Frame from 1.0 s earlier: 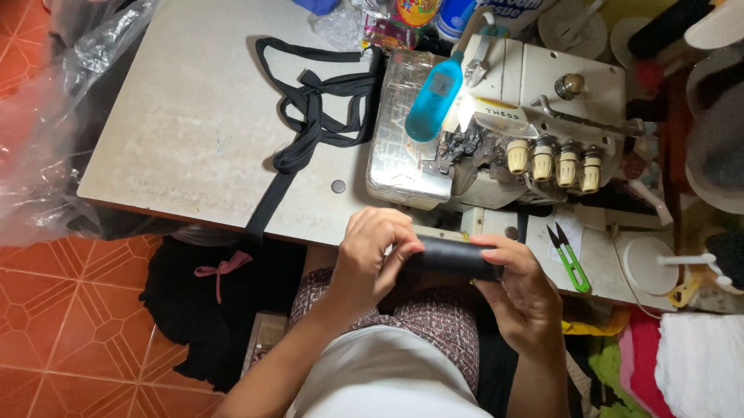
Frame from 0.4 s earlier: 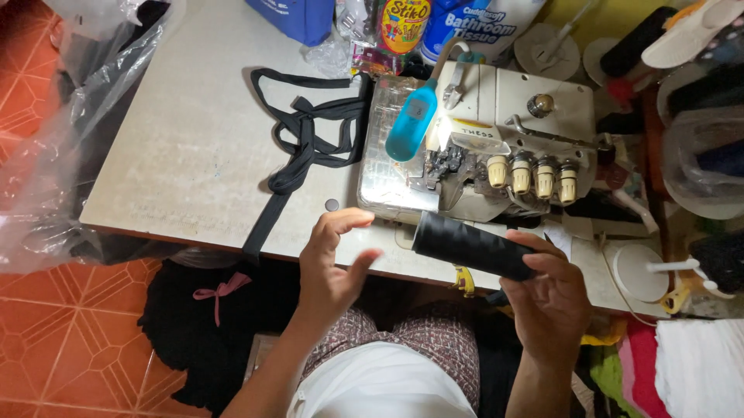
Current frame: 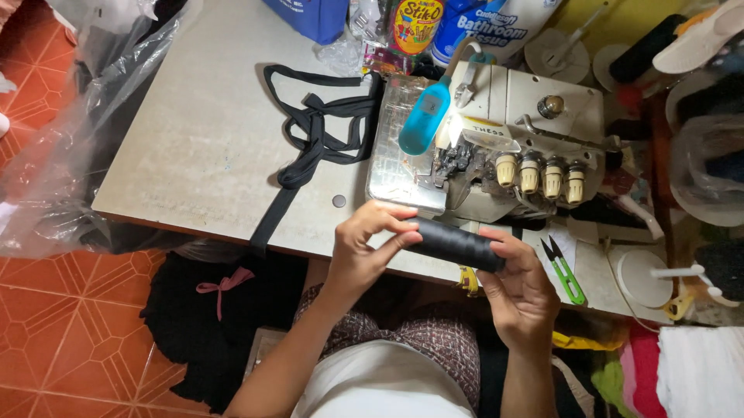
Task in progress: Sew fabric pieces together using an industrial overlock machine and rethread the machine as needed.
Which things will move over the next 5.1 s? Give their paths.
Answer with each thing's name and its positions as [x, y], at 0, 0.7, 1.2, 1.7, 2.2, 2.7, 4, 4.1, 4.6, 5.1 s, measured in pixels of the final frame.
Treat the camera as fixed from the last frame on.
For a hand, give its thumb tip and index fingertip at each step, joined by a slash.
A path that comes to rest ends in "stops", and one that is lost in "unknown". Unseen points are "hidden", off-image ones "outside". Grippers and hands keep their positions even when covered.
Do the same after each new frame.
black thread spool: [456, 244] [459, 225] [464, 239] outside outside outside stops
green thread snips: [564, 272] [564, 272] [564, 272] [564, 272] [564, 272] [564, 272] [562, 265] [549, 273] [657, 259] [630, 88]
left hand: [417, 237]/[412, 226] [402, 237]/[411, 208] [382, 270]/[404, 274] unknown
right hand: [480, 274]/[492, 252] [504, 248]/[504, 227] [495, 267]/[512, 236] outside outside outside [591, 246]/[590, 244] [561, 272]/[578, 264] [666, 222]/[687, 220] [637, 32]/[667, 22]

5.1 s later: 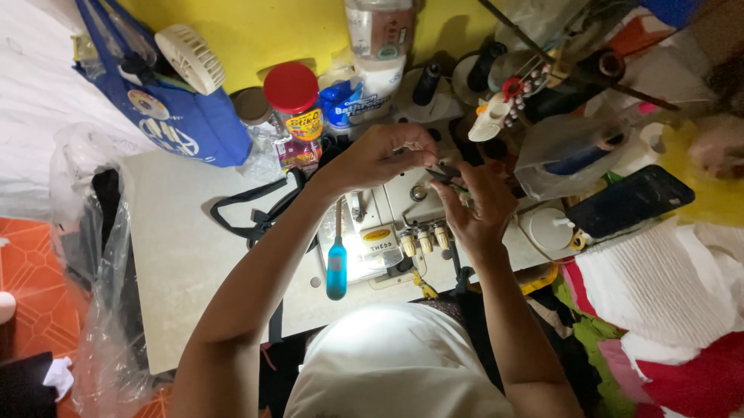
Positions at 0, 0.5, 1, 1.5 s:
green thread snips: [453, 182] [479, 253] [480, 246] [481, 241]
left hand: [433, 158]/[435, 157] [432, 103]/[435, 106] outside outside
right hand: [431, 182]/[446, 168] [467, 252]/[477, 239] unknown

